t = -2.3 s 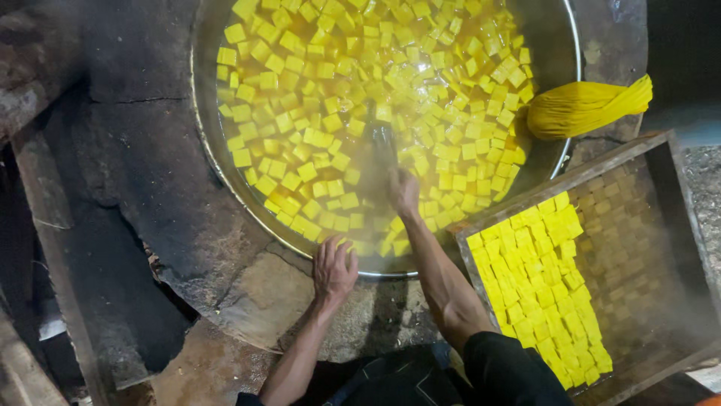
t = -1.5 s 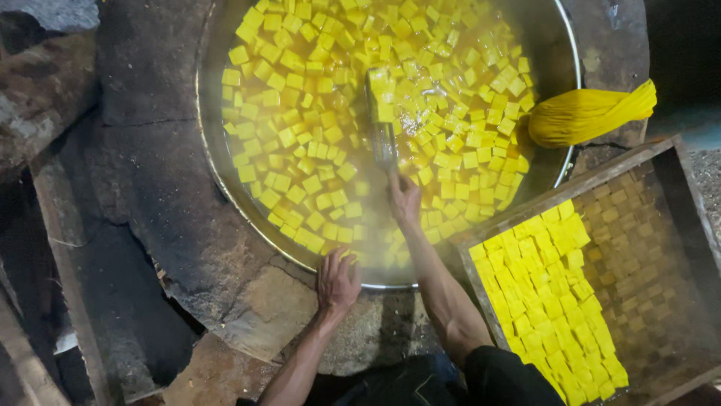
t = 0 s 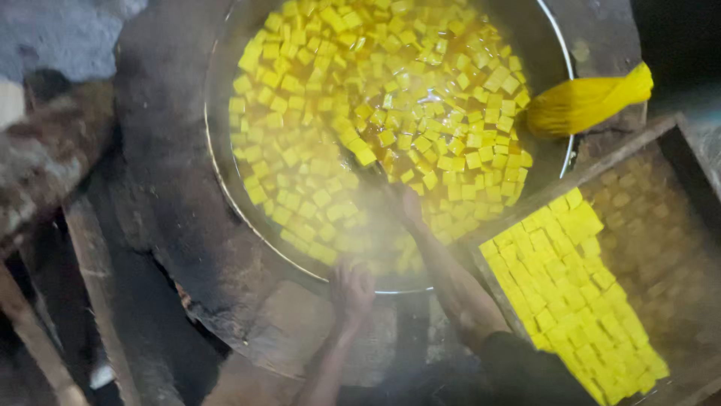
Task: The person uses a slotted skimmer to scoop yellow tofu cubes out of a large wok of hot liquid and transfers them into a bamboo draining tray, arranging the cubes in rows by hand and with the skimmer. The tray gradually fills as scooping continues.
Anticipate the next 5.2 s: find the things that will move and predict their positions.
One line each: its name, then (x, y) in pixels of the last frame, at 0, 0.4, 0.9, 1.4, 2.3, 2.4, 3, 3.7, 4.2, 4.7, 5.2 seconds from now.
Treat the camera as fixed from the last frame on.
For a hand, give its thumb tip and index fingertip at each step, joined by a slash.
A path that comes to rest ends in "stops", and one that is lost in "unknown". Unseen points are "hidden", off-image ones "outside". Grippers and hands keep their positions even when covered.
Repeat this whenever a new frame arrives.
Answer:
slotted metal skimmer: (370, 169) (399, 164) (644, 308) (670, 292) (438, 229) (413, 233) (396, 187) (371, 152) (369, 181) (395, 198) (399, 153)
row of yellow tofu cubes: (355, 142) (381, 125) (648, 282) (632, 276) hidden hidden hidden hidden hidden hidden hidden
row of yellow tofu cubes: hidden hidden hidden hidden hidden hidden hidden (350, 133) (359, 154) (380, 139) (403, 124)
left hand: (369, 272)/(363, 262) (364, 271)/(354, 256) (433, 286)/(431, 273) (532, 324)/(534, 312) (388, 282)/(373, 267) (388, 280)/(371, 265) (388, 280)/(374, 264) stops
right hand: (380, 181)/(385, 185) (428, 211)/(420, 209) (658, 356)/(658, 350) (658, 342)/(675, 337) (473, 288)/(466, 287) (438, 267)/(433, 276) (397, 198)/(404, 201) (381, 175)/(390, 176) (389, 211)/(388, 214) (400, 218)/(402, 234) (399, 166)/(401, 170)

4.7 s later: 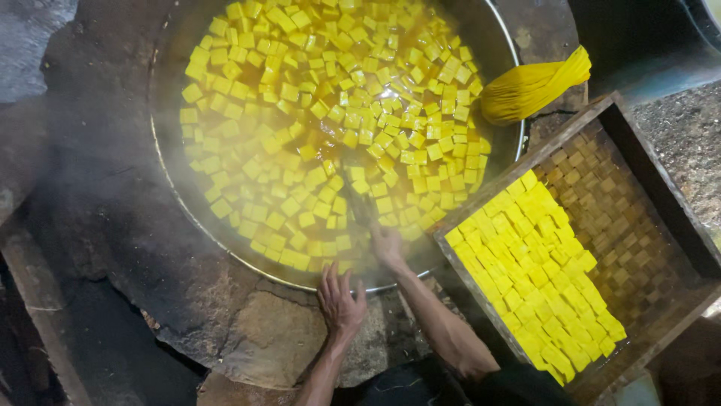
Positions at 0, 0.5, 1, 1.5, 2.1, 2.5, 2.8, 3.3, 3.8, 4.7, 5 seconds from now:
slotted metal skimmer: (359, 198) (358, 154) (419, 144) (616, 316) (661, 331) (670, 332) (659, 286) (372, 203) (350, 168) (688, 384) outside
row of yellow tofu cubes: (338, 142) (358, 125) (419, 93) (626, 287) (622, 302) (609, 298) hidden hidden hidden hidden hidden
yellow tofu cube: hidden hidden hidden hidden hidden hidden hidden hidden (322, 129) (709, 336) (663, 337)
left hand: (360, 283)/(348, 271) (357, 282)/(348, 269) (355, 274)/(347, 259) (428, 270)/(420, 255) (592, 303)/(597, 286) (596, 279)/(612, 272) (467, 275)/(471, 256) (366, 272)/(350, 256) (371, 281)/(354, 264) (485, 268)/(493, 250) (605, 307)/(621, 295)
right hand: (366, 219)/(370, 234) (358, 167)/(362, 171) (432, 195)/(427, 189) (636, 378)/(636, 373) (674, 382)/(688, 383) (677, 390)/(692, 393) (646, 343)/(653, 338) (386, 229)/(387, 238) (373, 203)/(372, 207) outside outside

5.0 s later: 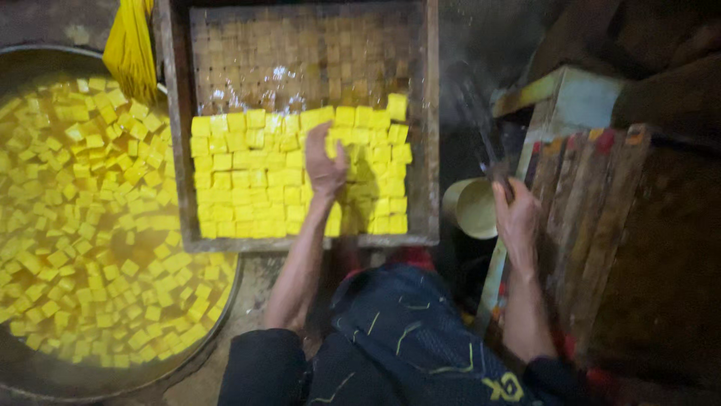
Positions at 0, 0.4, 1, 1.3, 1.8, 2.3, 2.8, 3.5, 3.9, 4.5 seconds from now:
slotted metal skimmer: (484, 135) (502, 133) (446, 95) (296, 136) (140, 277) (150, 265) (139, 248) (121, 236) (144, 245) (149, 257)
left hand: (337, 141)/(329, 123) (417, 118)/(419, 92) (308, 212)/(290, 201) (199, 279)/(172, 280) (198, 302)/(187, 307) (211, 297)/(202, 298) (213, 297)/(207, 297) (208, 301)/(202, 301) stops
right hand: (497, 185)/(507, 179) (513, 186)/(513, 187) (475, 151)/(476, 148) (354, 173)/(354, 170) (193, 275)/(215, 279) (172, 264)/(191, 268) (153, 255)/(179, 254) (135, 242)/(152, 235) (160, 247)/(175, 247) (178, 263)/(192, 264)

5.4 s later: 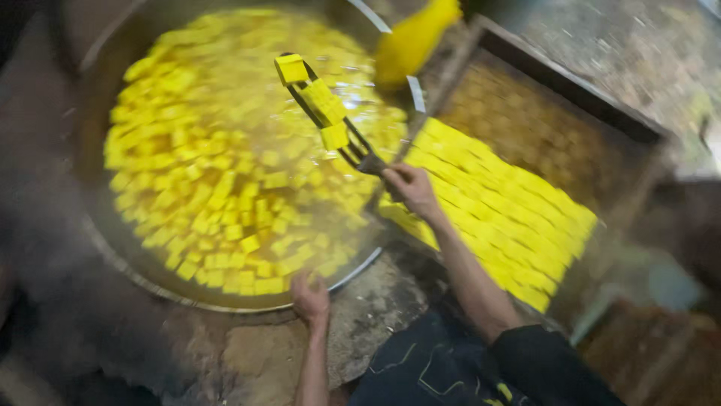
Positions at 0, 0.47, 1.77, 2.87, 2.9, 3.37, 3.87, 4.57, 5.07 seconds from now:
slotted metal skimmer: (338, 124) (505, 135) (522, 160) (309, 207) (305, 204) (284, 207) (241, 178) (284, 199) (266, 139)
row of yellow tofu cubes: (317, 101) (492, 112) (472, 127) hidden hidden hidden hidden hidden hidden
row of yellow tofu cubes: hidden hidden hidden hidden hidden (253, 177) (215, 157) (269, 178) (250, 113)
left hand: (318, 272)/(308, 269) (339, 217)/(334, 211) (396, 198)/(395, 178) (318, 270)/(298, 264) (319, 271)/(299, 265) (322, 273)/(307, 268) (318, 273)/(306, 268) (319, 274)/(307, 269) (315, 270)/(302, 264)
right hand: (386, 172)/(383, 176) (542, 167)/(544, 164) (544, 204)/(556, 194) (327, 223)/(340, 226) (324, 220)/(337, 221) (306, 223)/(315, 229) (256, 194)/(268, 195) (292, 209)/(305, 226) (303, 182)/(303, 181)

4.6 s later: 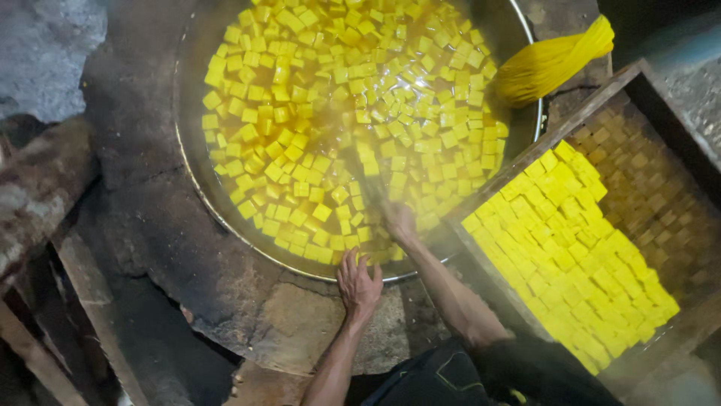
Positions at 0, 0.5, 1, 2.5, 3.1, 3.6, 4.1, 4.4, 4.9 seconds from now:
slotted metal skimmer: (372, 180) (390, 117) (617, 229) (389, 208) (394, 191) (375, 168) (358, 174) (376, 181) (385, 187)
row of yellow tofu cubes: (365, 155) (385, 86) (611, 205) hidden hidden hidden hidden hidden hidden
row of yellow tofu cubes: hidden hidden hidden hidden hidden (356, 152) (341, 149) (364, 166) (372, 169)
left hand: (377, 265)/(366, 256) (374, 259)/(363, 249) (488, 279)/(484, 252) (378, 260)/(350, 243) (384, 269)/(359, 250) stops
right hand: (378, 194)/(381, 214) (409, 174)/(405, 172) (639, 281)/(638, 274) (420, 243)/(420, 251) (402, 212)/(411, 211) (390, 195)/(399, 192) (372, 193)/(377, 206) (395, 211)/(398, 213) (396, 208)/(404, 209)

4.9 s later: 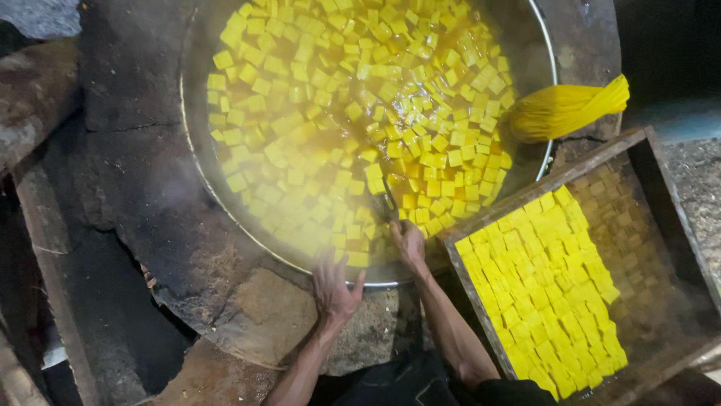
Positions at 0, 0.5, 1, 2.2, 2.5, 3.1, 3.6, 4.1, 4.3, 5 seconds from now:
slotted metal skimmer: (382, 194) (363, 172) (452, 188) (702, 383) outside (549, 285) (382, 213) (375, 179) (368, 174) (338, 158)
row of yellow tofu cubes: (373, 174) (350, 143) (445, 153) (646, 351) hidden hidden hidden hidden hidden hidden
left hand: (363, 273)/(345, 253) (358, 276)/(343, 256) (350, 266)/(338, 252) (635, 348)/(646, 331) (639, 369)/(640, 349) (393, 257)/(381, 241) (366, 264)/(347, 245) (365, 271)/(353, 255) stops
right hand: (389, 218)/(396, 220) (373, 197)/(377, 196) (474, 244)/(468, 239) outside outside (541, 347)/(533, 340) (395, 236)/(394, 251) (390, 214)/(400, 212) (383, 199)/(391, 208) (364, 197)/(364, 199)

